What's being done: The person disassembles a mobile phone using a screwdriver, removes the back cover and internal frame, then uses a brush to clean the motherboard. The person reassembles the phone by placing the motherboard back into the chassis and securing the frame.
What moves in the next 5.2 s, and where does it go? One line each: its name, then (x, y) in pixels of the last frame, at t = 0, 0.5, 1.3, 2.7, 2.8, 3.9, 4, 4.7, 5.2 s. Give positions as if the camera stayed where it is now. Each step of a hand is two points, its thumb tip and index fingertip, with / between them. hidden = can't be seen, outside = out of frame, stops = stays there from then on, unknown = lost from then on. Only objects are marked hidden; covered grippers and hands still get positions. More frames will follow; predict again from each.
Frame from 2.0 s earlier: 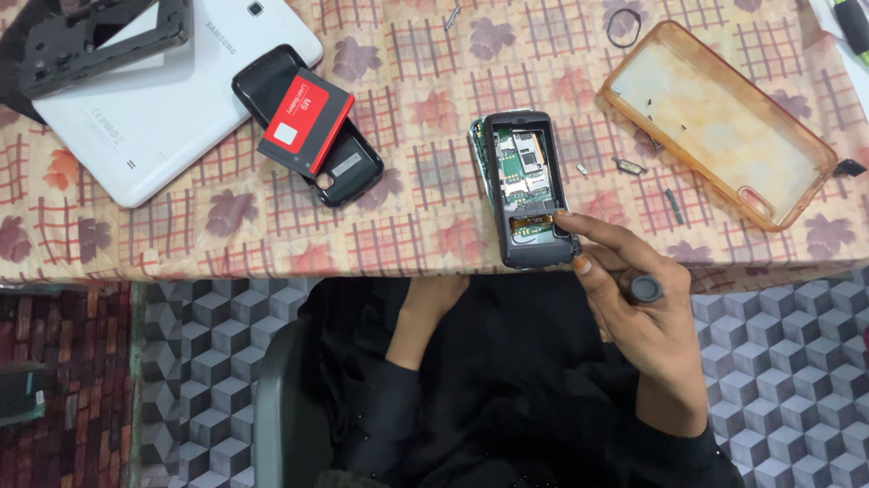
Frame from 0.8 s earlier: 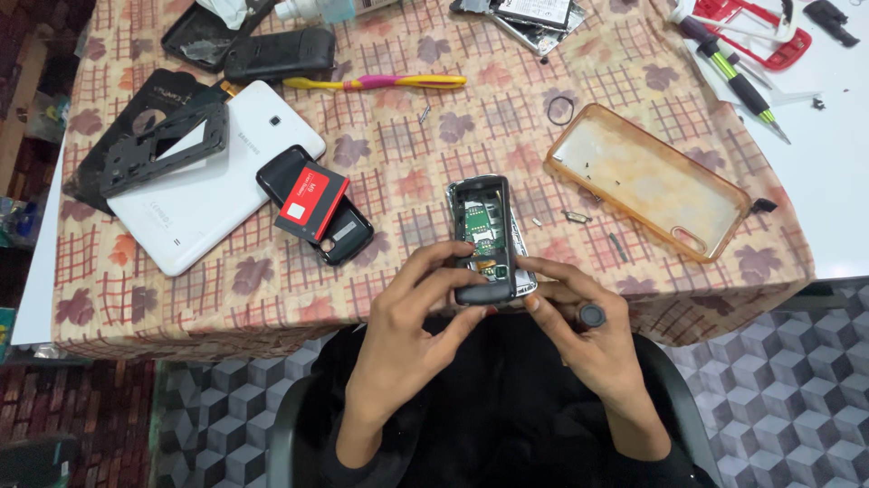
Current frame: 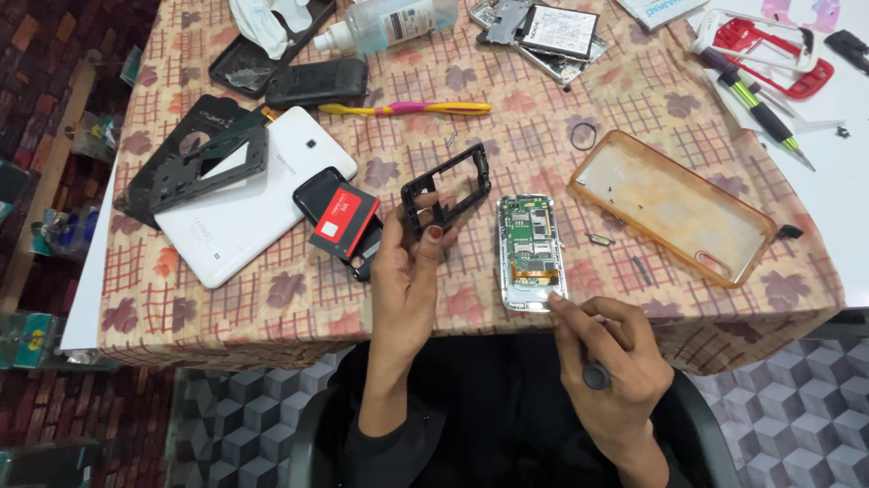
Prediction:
black plastic phone frame: (447, 190) (467, 195) (471, 182) (591, 224) (586, 223) (565, 254) (565, 251) (553, 243) (654, 219)
green phone motherboard: (530, 240) (529, 239) (529, 239) (535, 234) (535, 236) (552, 242) (553, 240) stops
silver phone chassis with keypad: (531, 253) (528, 251) (528, 251) (532, 247) (533, 247) (546, 253) stops
black and orange screwdriver: (595, 375) (605, 370) (739, 402) (628, 296) (638, 288) (631, 357) (627, 346) (605, 326) (720, 343)
left hand: (436, 228)/(438, 199) (441, 229)/(449, 202) (440, 227)/(444, 218) (526, 307)/(537, 246) (528, 304)/(529, 226) (534, 303)/(528, 218) (535, 304)/(526, 220) (540, 307)/(525, 225) (537, 303)/(536, 261)
right hand: (561, 315)/(562, 296) (564, 322)/(565, 303) (702, 388)/(703, 347) (567, 301)/(568, 266) (572, 297)/(567, 265) (571, 316)/(595, 260) (566, 311)/(590, 262) (564, 302)/(581, 262) (659, 284)/(700, 246)

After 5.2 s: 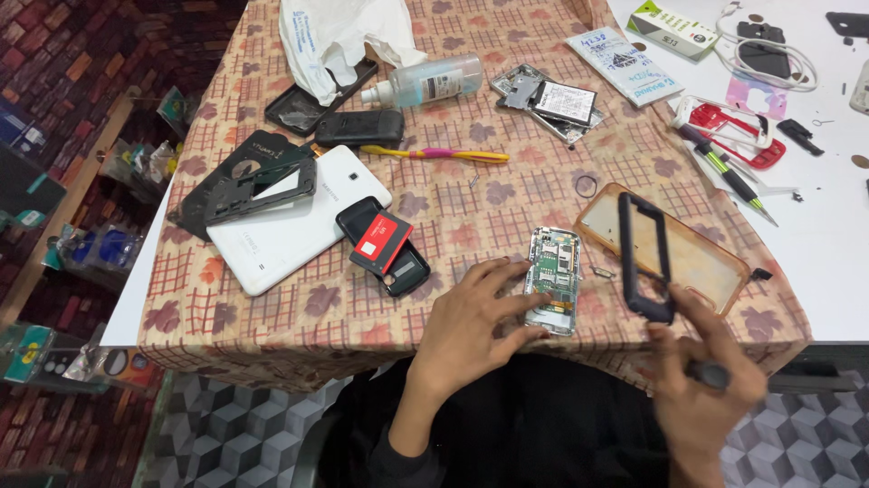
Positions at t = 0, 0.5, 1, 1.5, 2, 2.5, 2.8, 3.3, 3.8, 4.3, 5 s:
black plastic phone frame: (646, 258) (555, 155) (530, 161) stops
green phone motherboard: (554, 271) (559, 240) (515, 239) (514, 228) (513, 198) (517, 190) (499, 188) (489, 200) (456, 183) stops
silver phone chassis with keypad: (553, 282) (560, 245) (520, 240) (518, 236) (529, 228) (527, 235) stops
black and orange screwdriver: (709, 373) (612, 180) (539, 200) (532, 206) (565, 190) (573, 192) (565, 218) (551, 130) (602, 185) stops
yellow and pink toothbrush: (437, 153) (437, 153) (437, 153) (437, 153) (437, 153) (437, 153) (437, 153) (437, 153) (474, 156) (483, 127) (544, 157)
left hand: (540, 334)/(539, 294) (532, 291)/(510, 252) (467, 209)/(469, 201) (477, 191)/(480, 181) (507, 233)/(505, 174) (477, 170)/(465, 150) (480, 159)/(477, 163) (465, 166)/(474, 150) (449, 166)/(436, 129) (460, 162)/(462, 144) (441, 147)/(454, 137)
right hand: (652, 317)/(687, 284) (559, 192)/(568, 152) (533, 237)/(522, 208) (525, 260)/(511, 207) (549, 204)/(524, 174) (535, 181)/(537, 160) (522, 215)/(520, 171) (558, 151)/(556, 144) (495, 158)/(491, 136) (505, 135)/(490, 116) (552, 164)/(557, 146)

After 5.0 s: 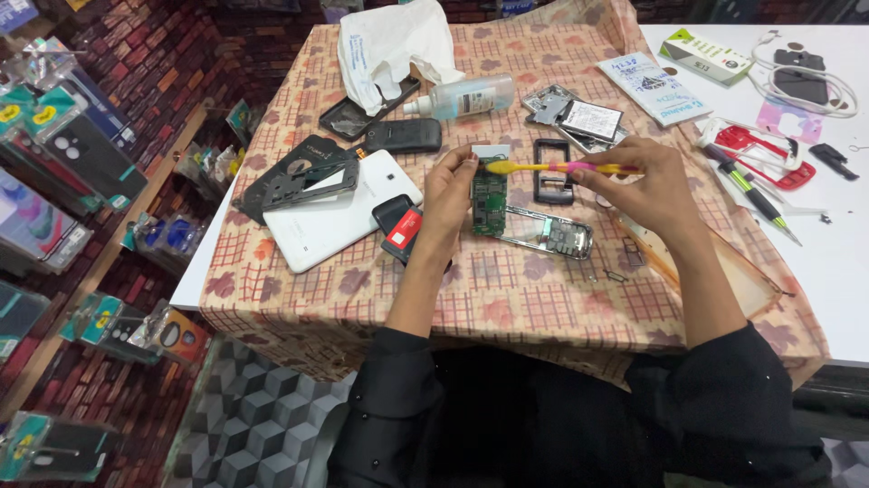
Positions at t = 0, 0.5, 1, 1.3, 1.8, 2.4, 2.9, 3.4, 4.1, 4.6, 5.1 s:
green phone motherboard: (489, 194) (490, 195) (494, 230) (499, 278) (499, 296) (520, 308) (515, 308) (513, 301) stops
yellow and pink toothbrush: (566, 167) (562, 174) (581, 181) (614, 273) (580, 341) (569, 384) (598, 330) (564, 359) (594, 332) (577, 381) (585, 348)
left hand: (472, 157)/(486, 149) (472, 162)/(484, 152) (493, 175)/(497, 160) (475, 234)/(480, 206) (486, 337)/(455, 301) (512, 358)/(492, 350) (509, 350)/(491, 344) (505, 349)/(452, 320) (504, 350)/(455, 315) (500, 345)/(460, 314) (501, 346)/(462, 314)
right hand: (578, 178)/(584, 161) (579, 183)/(581, 164) (600, 187)/(603, 185) (650, 302)/(649, 284) (636, 392)/(620, 355) (623, 414)/(610, 387) (646, 388)/(629, 344) (612, 401)/(592, 366) (637, 383)/(624, 344) (639, 411)/(634, 387) (635, 388)/(622, 357)

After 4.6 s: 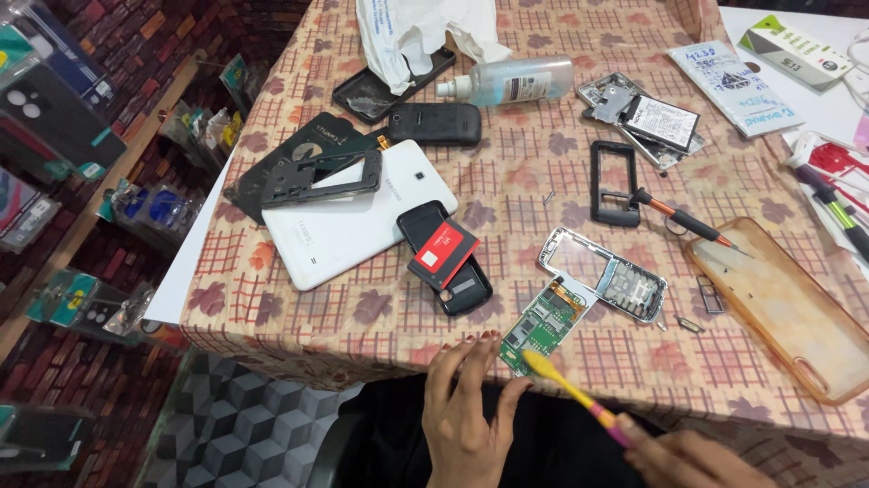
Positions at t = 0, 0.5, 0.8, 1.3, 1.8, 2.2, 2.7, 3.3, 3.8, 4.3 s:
yellow and pink toothbrush: (603, 415) (617, 382) (630, 357) (583, 409) (630, 346) (621, 349) (634, 335) (627, 375) (607, 386) (598, 375)
left hand: (525, 375)/(484, 340) (525, 376)/(486, 338) (526, 375)/(487, 340) (523, 376)/(487, 339) (527, 375)/(484, 336) (525, 378)/(451, 335) (526, 376)/(491, 337) (519, 384)/(496, 334) (510, 378)/(498, 330) (506, 376)/(498, 330)
right hand: (662, 446)/(659, 421) (661, 423)/(651, 389) (666, 407)/(664, 372) (626, 435)/(609, 409) (662, 404)/(658, 367) (645, 402)/(639, 364) (663, 392)/(661, 353) (669, 416)/(661, 389) (653, 437)/(634, 401) (638, 409)/(622, 374)

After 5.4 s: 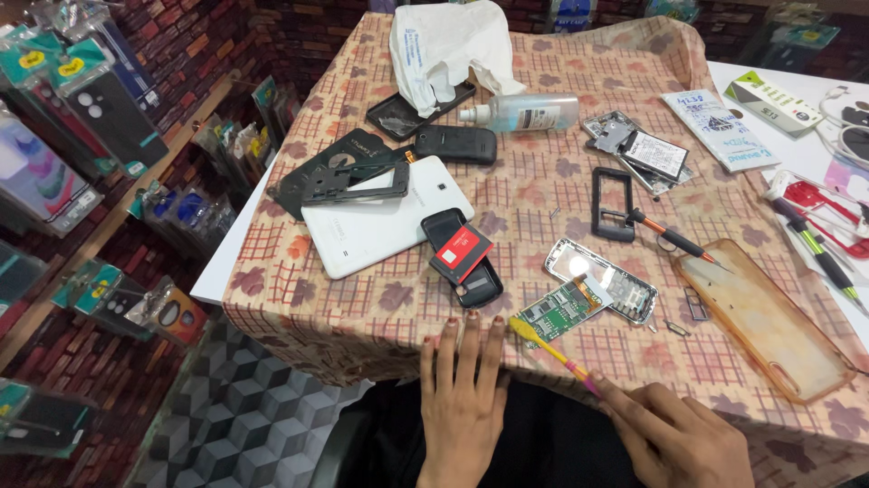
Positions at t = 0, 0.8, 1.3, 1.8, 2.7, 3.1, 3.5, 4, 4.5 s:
green phone motherboard: (558, 313) (554, 333) (555, 335) (556, 335) (576, 314) (580, 314) (590, 326) (583, 328) (579, 329)
yellow and pink toothbrush: (580, 371) (599, 385) (612, 395) (642, 362) (589, 374) (598, 360) (593, 359) (609, 379) (640, 382)
left hand: (506, 379)/(498, 321) (485, 381)/(518, 320) (481, 381)/(523, 328) (481, 382)/(525, 330) (490, 379)/(522, 327) (484, 384)/(531, 330) (495, 380)/(536, 326) (499, 374)/(532, 322) (497, 377)/(529, 321)
right hand: (612, 412)/(601, 374) (627, 427)/(626, 390) (630, 438)/(631, 413) (660, 411)/(658, 374) (618, 412)/(613, 378) (623, 403)/(624, 379) (621, 407)/(619, 373) (634, 416)/(626, 383) (674, 425)/(660, 394)

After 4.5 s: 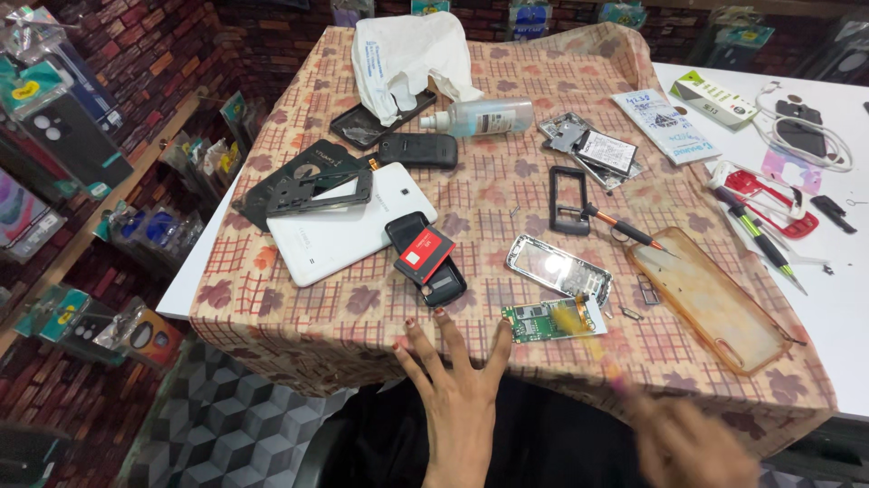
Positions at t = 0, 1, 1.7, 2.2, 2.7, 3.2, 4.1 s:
green phone motherboard: (550, 321) (548, 319) (591, 354) (632, 261) (593, 244) (572, 276) (569, 277)
silver phone chassis with keypad: (558, 270) (558, 270) (558, 270) (558, 270) (558, 270) (565, 287) (563, 287)
yellow and pink toothbrush: (610, 369) (535, 219) (503, 214) stops
left hand: (475, 374)/(501, 317) (472, 371)/(495, 315) (497, 380)/(482, 323) (507, 297)/(520, 246) (517, 297)/(519, 237) stops
right hand: (645, 407)/(630, 378) (551, 228)/(540, 202) (600, 376)/(586, 305) (658, 256)/(649, 243) (616, 251)/(607, 228) (578, 299)/(578, 262) (586, 303)/(578, 269)

